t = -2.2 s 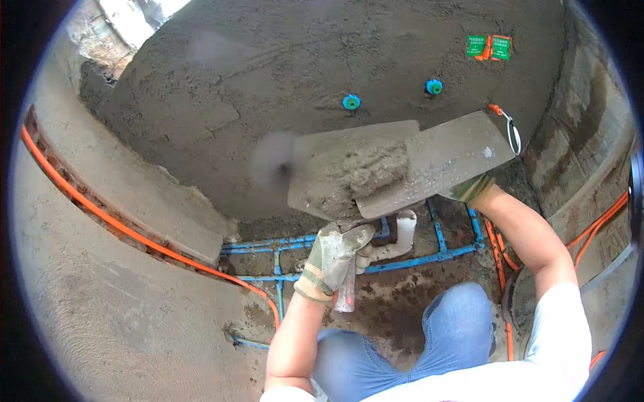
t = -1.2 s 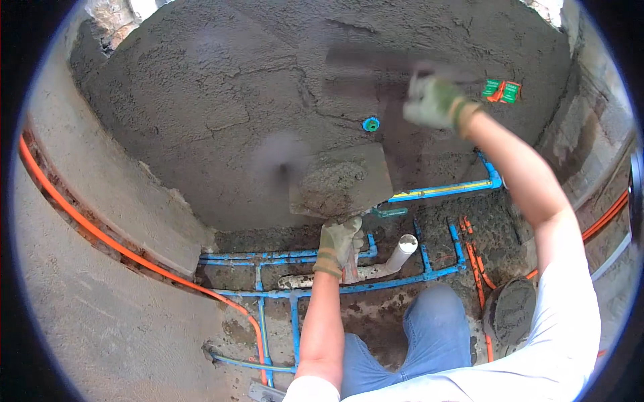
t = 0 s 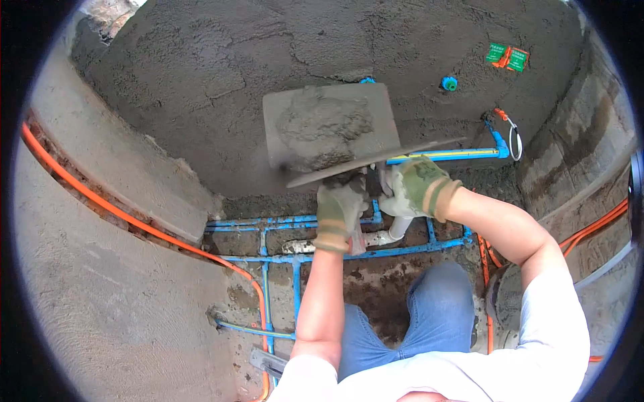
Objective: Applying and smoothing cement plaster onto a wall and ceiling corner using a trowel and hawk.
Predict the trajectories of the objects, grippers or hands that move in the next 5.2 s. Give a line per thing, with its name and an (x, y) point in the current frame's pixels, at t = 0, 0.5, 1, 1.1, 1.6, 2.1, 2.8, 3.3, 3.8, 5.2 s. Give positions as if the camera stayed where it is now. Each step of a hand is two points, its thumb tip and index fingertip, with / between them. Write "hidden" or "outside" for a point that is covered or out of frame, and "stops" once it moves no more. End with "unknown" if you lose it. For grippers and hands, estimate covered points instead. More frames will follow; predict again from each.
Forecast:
square plastering hawk: (330, 131) (295, 149) (255, 160) (255, 160) (277, 152) (290, 151) (311, 144) (335, 146) (313, 155) (349, 155)
long steel plastering trowel: (374, 163) (381, 117) (454, 184) (449, 188) (427, 193) (416, 198) (415, 154) (340, 82) (270, 37) (394, 115)
left hand: (361, 188)/(362, 183) (331, 178)/(332, 181) (289, 180)/(290, 183) (289, 180)/(290, 183) (308, 179)/(307, 183) (320, 180)/(320, 182) (343, 183)/(343, 185) (337, 192)/(340, 185) (343, 186)/(341, 187) (383, 184)/(382, 190)
right hand: (384, 199)/(393, 185) (375, 192)/(386, 194) (407, 219)/(401, 218) (406, 218)/(400, 220) (392, 226)/(390, 236) (383, 232)/(381, 238) (395, 207)/(401, 209) (348, 121)/(356, 104) (285, 70)/(289, 68) (401, 149)/(411, 145)

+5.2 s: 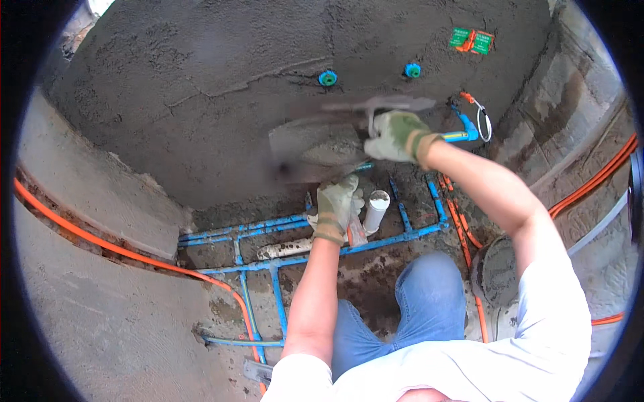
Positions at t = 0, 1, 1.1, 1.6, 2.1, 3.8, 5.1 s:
square plastering hawk: (320, 151) (397, 151) (399, 144) (357, 138) (358, 138) (398, 143) (409, 131)
long steel plastering trowel: (364, 107) (419, 89) (408, 75) outside (370, 7) (456, 67) (513, 120)
left hand: (357, 178)/(356, 184) (377, 189)/(382, 187) (401, 193)/(402, 197) (381, 178)/(381, 181) (381, 178)/(380, 178) (393, 211)/(393, 195) (422, 196)/(417, 192)
right hand: (373, 141)/(384, 135) (419, 123)/(432, 120) (411, 104)/(422, 102) (387, 25)/(393, 25) (382, 39)/(387, 36) (456, 91)/(463, 86) (489, 162)/(484, 165)

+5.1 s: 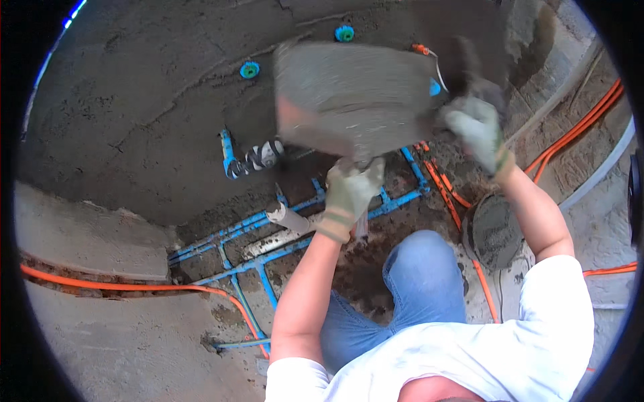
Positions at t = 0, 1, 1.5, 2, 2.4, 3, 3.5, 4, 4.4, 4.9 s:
square plastering hawk: (354, 100) (464, 241) (448, 257) (448, 251) (451, 245) (443, 183) (436, 141) (313, 162) (232, 192) (208, 192)
long steel plastering trowel: (473, 65) (537, 235) (523, 232) (526, 226) (519, 245) (501, 187) (513, 129) (509, 128) (357, 172) (293, 98)
left hand: (382, 169)/(377, 165) (414, 256)/(411, 254) (410, 259)/(406, 267) (415, 260)/(411, 267) (421, 262)/(414, 261) (418, 226)/(421, 221) (434, 189)/(431, 190) (339, 218)/(337, 214) (267, 243)/(271, 247) (249, 222)/(251, 223)
right hand: (452, 119)/(447, 123) (524, 233)/(526, 229) (513, 249)/(516, 243) (523, 244)/(531, 237) (513, 258)/(517, 256) (486, 215)/(490, 222) (497, 178)/(505, 181) (468, 174)/(469, 176) (362, 190)/(359, 174) (293, 125)/(283, 108)

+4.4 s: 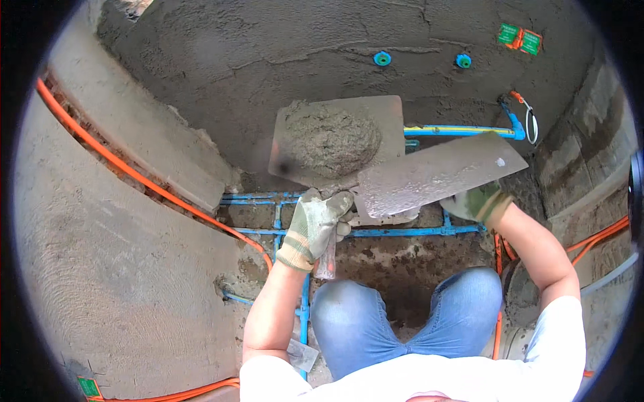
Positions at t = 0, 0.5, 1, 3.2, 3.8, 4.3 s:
square plastering hawk: (337, 143) (307, 139) (321, 136) (289, 121) (326, 131) (280, 163)
long steel plastering trowel: (441, 174) (407, 94) (329, 52) (293, 66) (324, 60) (285, 84)
left hand: (350, 198)/(349, 205) (335, 178)/(334, 182) (341, 171)/(341, 174) (333, 155)/(333, 151) (346, 172)/(345, 176) (314, 171)/(316, 174)
right hand: (440, 190)/(442, 176) (400, 116)/(395, 99) (368, 80)/(358, 70) (304, 126)/(322, 124) (336, 93)/(348, 85) (289, 103)/(296, 96)

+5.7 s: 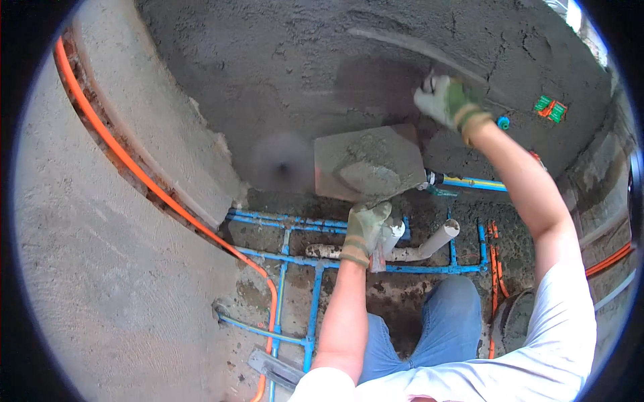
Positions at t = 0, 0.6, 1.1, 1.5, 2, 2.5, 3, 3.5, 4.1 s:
square plastering hawk: (368, 165) (369, 135) (330, 158) (294, 238) (276, 272) (279, 253) (313, 206) (304, 224) (289, 237)
long steel plastering trowel: (413, 65) (394, 152) (383, 133) (322, 139) (279, 89) (335, 95) (344, 78) (331, 101) (313, 125)
left hand: (387, 205)/(387, 207) (393, 218)/(390, 208) (338, 231)/(341, 222) (317, 279)/(313, 275) (300, 303)/(299, 302) (302, 284)/(304, 288) (348, 213)/(353, 214) (334, 214)/(339, 216) (315, 220)/(323, 221)
right hand: (417, 96)/(427, 94) (406, 193)/(414, 182) (406, 175)/(412, 160) (321, 158)/(322, 140) (275, 126)/(285, 127) (332, 117)/(341, 109) (348, 108)/(354, 111) (323, 137)/(331, 137) (307, 152)/(310, 159)

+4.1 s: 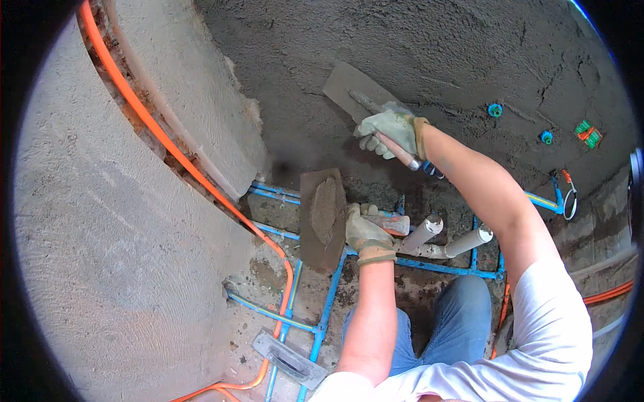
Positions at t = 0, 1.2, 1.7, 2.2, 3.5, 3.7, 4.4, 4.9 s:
square plastering hawk: (323, 219) (337, 213) (363, 178) (408, 164) (470, 187) (449, 177) (453, 171) (439, 167)
long steel plastering trowel: (369, 103) (343, 74) (432, 23) (475, 160) (537, 147) (513, 111) (564, 84) (534, 128)
left hand: (353, 204)/(363, 207) (371, 201)/(377, 201) (403, 199)/(405, 200) (445, 210)/(441, 211) (481, 237)/(475, 241) (470, 223)/(464, 223) (472, 217)/(463, 218) (462, 211)/(456, 215)
right hand: (359, 131)/(360, 139) (327, 110)/(334, 107) (420, 57)/(424, 66) (479, 210)/(487, 205) (535, 173)/(539, 164) (528, 143)/(531, 139) (566, 129)/(565, 128) (535, 161)/(535, 161)

